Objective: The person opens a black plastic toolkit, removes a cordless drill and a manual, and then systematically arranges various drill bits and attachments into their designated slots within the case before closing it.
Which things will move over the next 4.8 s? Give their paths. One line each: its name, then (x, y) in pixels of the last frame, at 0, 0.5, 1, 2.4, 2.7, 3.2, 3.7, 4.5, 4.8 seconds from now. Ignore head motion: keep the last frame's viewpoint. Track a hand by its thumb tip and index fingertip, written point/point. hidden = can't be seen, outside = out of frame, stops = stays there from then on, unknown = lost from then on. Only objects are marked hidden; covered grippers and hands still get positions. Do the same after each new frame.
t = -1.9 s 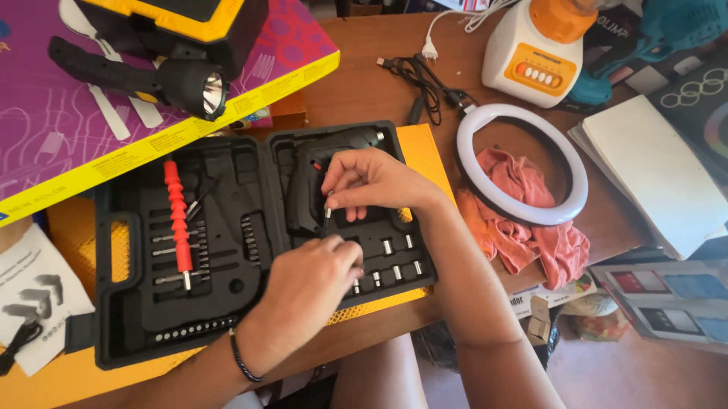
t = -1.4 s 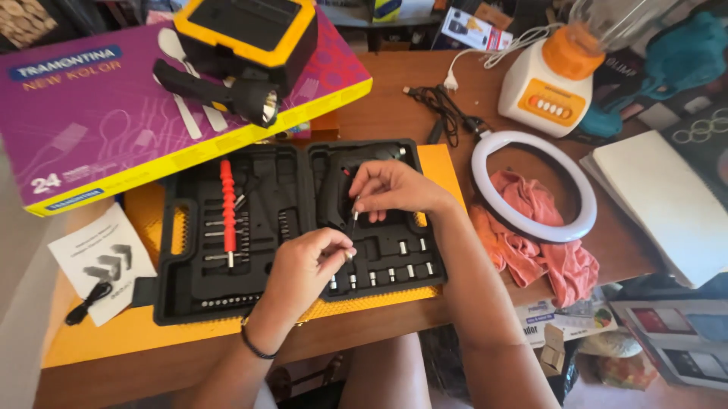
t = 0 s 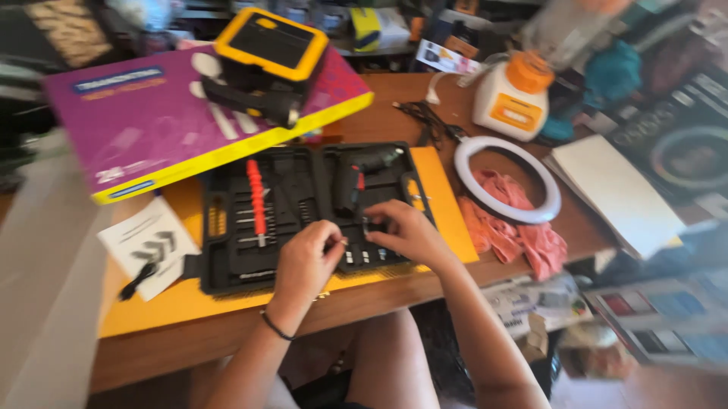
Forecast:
red flexible extension shaft: (257, 200) (257, 200) (257, 200) (257, 200) (257, 200) (279, 193) (283, 189) (312, 178) (313, 179)
left hand: (343, 244)/(339, 240) (146, 252)/(146, 265) outside (296, 230)/(283, 207) (284, 228)/(284, 215) (275, 228)/(270, 217) (291, 232)/(283, 229) (220, 228)/(248, 259) (221, 227)/(249, 257)
right hand: (369, 238)/(367, 214) (404, 235)/(405, 225) (395, 231)/(396, 225) (395, 218)/(398, 206) (392, 216)/(396, 205) (372, 224)/(373, 213) (295, 229)/(282, 213) (325, 203)/(318, 190) (319, 210)/(301, 196)

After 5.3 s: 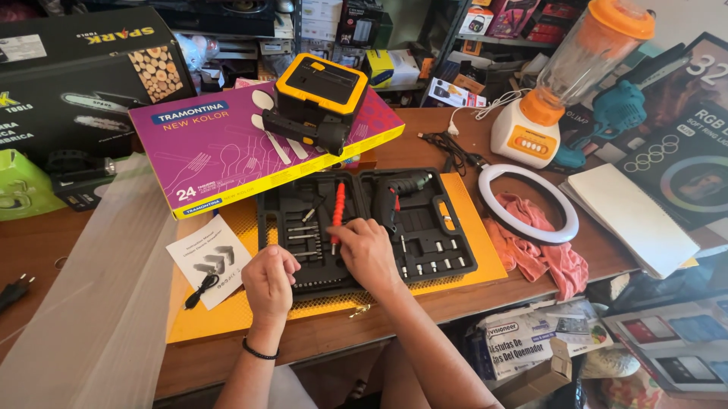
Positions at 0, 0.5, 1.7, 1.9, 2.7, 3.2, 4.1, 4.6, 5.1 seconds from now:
red flexible extension shaft: (339, 210) (330, 217) (332, 228) stops
left hand: (271, 246)/(293, 276) (296, 239)/(306, 255) (331, 256)/(320, 268) stops
right hand: (345, 242)/(331, 233) (337, 246)/(325, 234) (317, 220)/(312, 214) (315, 222)/(309, 218) (315, 220)/(310, 216) (321, 206)/(317, 199) (317, 220)/(313, 215) stops

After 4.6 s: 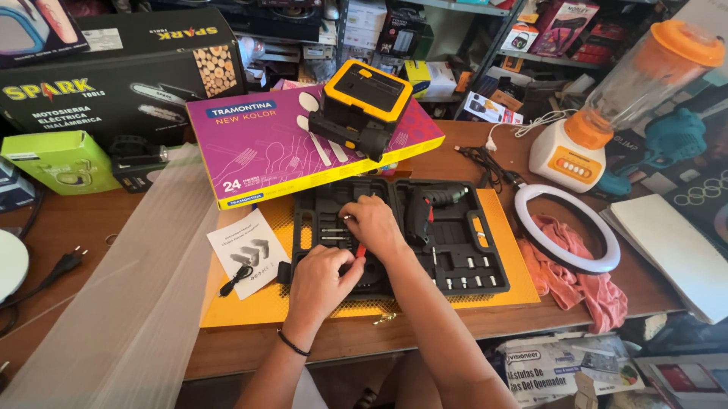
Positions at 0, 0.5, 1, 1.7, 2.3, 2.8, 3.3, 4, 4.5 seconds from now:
right hand: (348, 220)/(346, 217) (346, 220)/(345, 217) (337, 217)/(331, 208) (342, 216)/(334, 212) (339, 223)/(330, 219) (337, 221)/(330, 216) (342, 196)/(335, 190) (347, 220)/(347, 218) (339, 228)/(342, 222)

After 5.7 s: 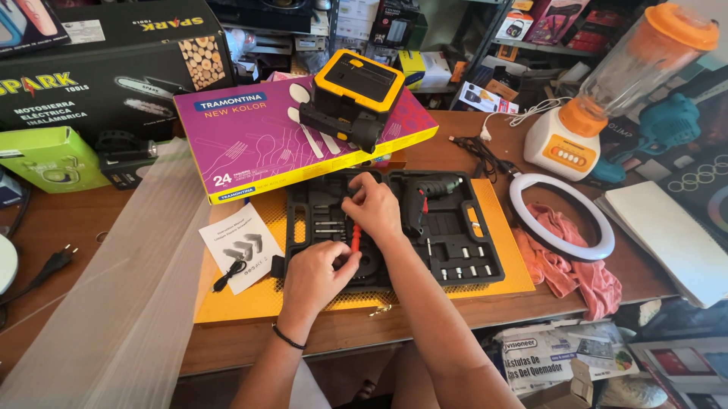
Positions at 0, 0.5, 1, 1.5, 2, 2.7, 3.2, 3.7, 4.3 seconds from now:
red flexible extension shaft: (357, 228) (357, 229) (356, 225) (357, 226) (357, 221) (357, 221) (357, 221) (358, 212) (449, 213)
left hand: (358, 255)/(349, 260) (354, 251)/(346, 260) (352, 250)/(345, 258) (353, 250)/(345, 260) (353, 248)/(346, 257) (352, 244)/(343, 248) (358, 242)/(346, 239) (366, 236)/(348, 234) (446, 234)/(435, 236)
right hand: (344, 203)/(352, 191) (343, 208)/(347, 193) (340, 210)/(346, 195) (348, 189)/(352, 181) (372, 235)/(374, 220) (491, 253)/(500, 243) (515, 240)/(511, 234) (520, 234)/(504, 228) (525, 234)/(508, 231)

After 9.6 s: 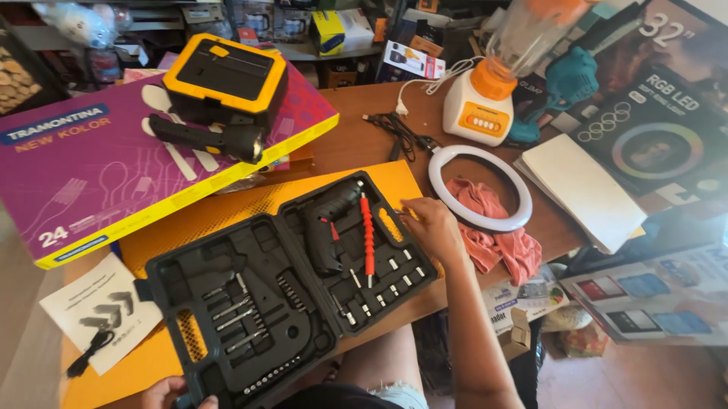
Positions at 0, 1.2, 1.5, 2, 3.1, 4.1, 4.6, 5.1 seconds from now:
short silver bit: hidden (317, 259) (322, 298) (332, 310) stops
left hand: (217, 389)/(186, 385) (213, 386)/(193, 384) (210, 384)/(191, 382) (210, 384)/(189, 378) (185, 402)/(211, 378) outside/(184, 334) (221, 394)/(178, 345) (221, 390)/(180, 349)
right hand: (406, 215)/(403, 205) (355, 251)/(353, 243) (350, 288)/(348, 283) (358, 287)/(348, 277) outside/(310, 349) (371, 301)/(387, 260) (289, 365)/(281, 355) (285, 358)/(287, 351)

